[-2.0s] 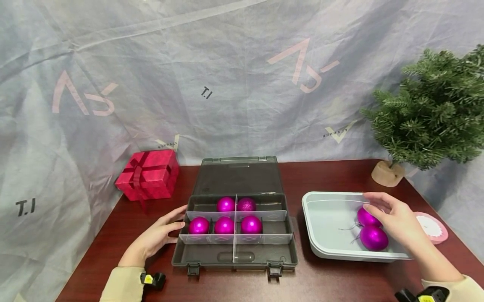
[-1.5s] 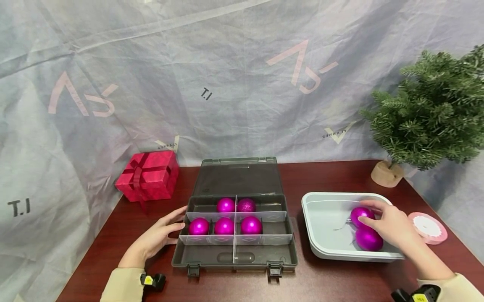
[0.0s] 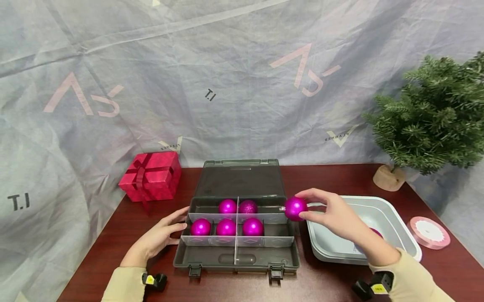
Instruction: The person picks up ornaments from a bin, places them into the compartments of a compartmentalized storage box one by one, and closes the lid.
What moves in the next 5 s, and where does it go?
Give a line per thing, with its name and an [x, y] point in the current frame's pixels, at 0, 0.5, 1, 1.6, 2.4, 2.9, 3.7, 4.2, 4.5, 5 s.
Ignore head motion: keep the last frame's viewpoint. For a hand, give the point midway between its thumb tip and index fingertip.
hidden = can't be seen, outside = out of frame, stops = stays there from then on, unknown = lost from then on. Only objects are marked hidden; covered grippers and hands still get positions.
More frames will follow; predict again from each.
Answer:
magenta ball ornament: [296, 209] [279, 223] [278, 226] stops
magenta ball ornament: [376, 233] [376, 233] [376, 233] [376, 233] [376, 233] [368, 243] [353, 229] [325, 211] [298, 211] [264, 210]
right hand: [299, 206] [281, 221] [283, 224] [290, 216] [361, 214] [361, 232] [353, 223] [329, 206] [301, 206] [267, 207]

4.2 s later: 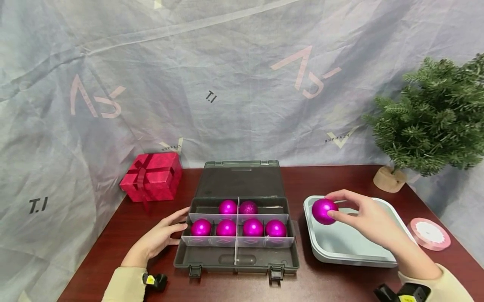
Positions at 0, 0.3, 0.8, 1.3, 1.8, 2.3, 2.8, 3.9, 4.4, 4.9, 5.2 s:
magenta ball ornament: [324, 211] [298, 211] [264, 211] [231, 227] [211, 248] stops
gray compartment storage box with hinged lid: [237, 218] [237, 218] [237, 218] [237, 218] [237, 218] [237, 218] [237, 218] [237, 218] [238, 217] [238, 212] [238, 208]
left hand: [191, 216] [191, 216] [191, 216] [191, 216] [191, 216] [191, 216] [191, 215] [197, 171] [200, 173] [197, 166] [194, 160]
right hand: [328, 207] [301, 206] [266, 207] [233, 224] [211, 244] [211, 250] [216, 245] [288, 168] [286, 175] [287, 169] [290, 165]

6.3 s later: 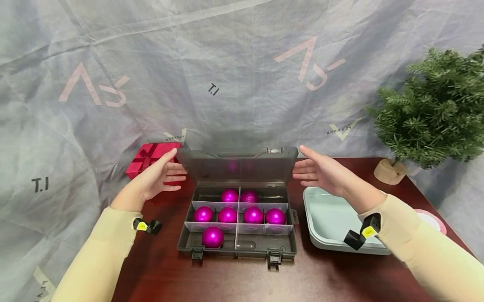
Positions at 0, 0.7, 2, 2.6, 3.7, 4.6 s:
gray compartment storage box with hinged lid: [238, 203] [239, 216] [239, 220] stops
left hand: [184, 160] [176, 193] [184, 232] [243, 238] [262, 252] [262, 251]
right hand: [299, 158] [301, 193] [297, 239] [299, 270] [281, 268] [274, 254]

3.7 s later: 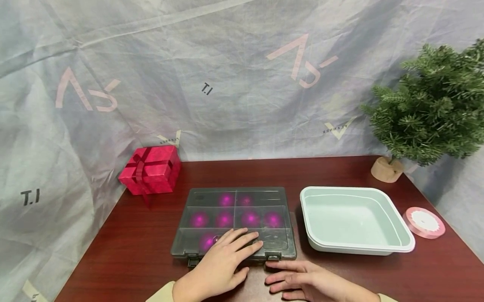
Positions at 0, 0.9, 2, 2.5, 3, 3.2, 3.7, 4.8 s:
left hand: [259, 256] [260, 256] [249, 254] [196, 253] [190, 254] stops
right hand: [278, 273] [272, 259] [273, 256] [273, 255] [252, 261] [230, 278] [210, 274] [200, 267]

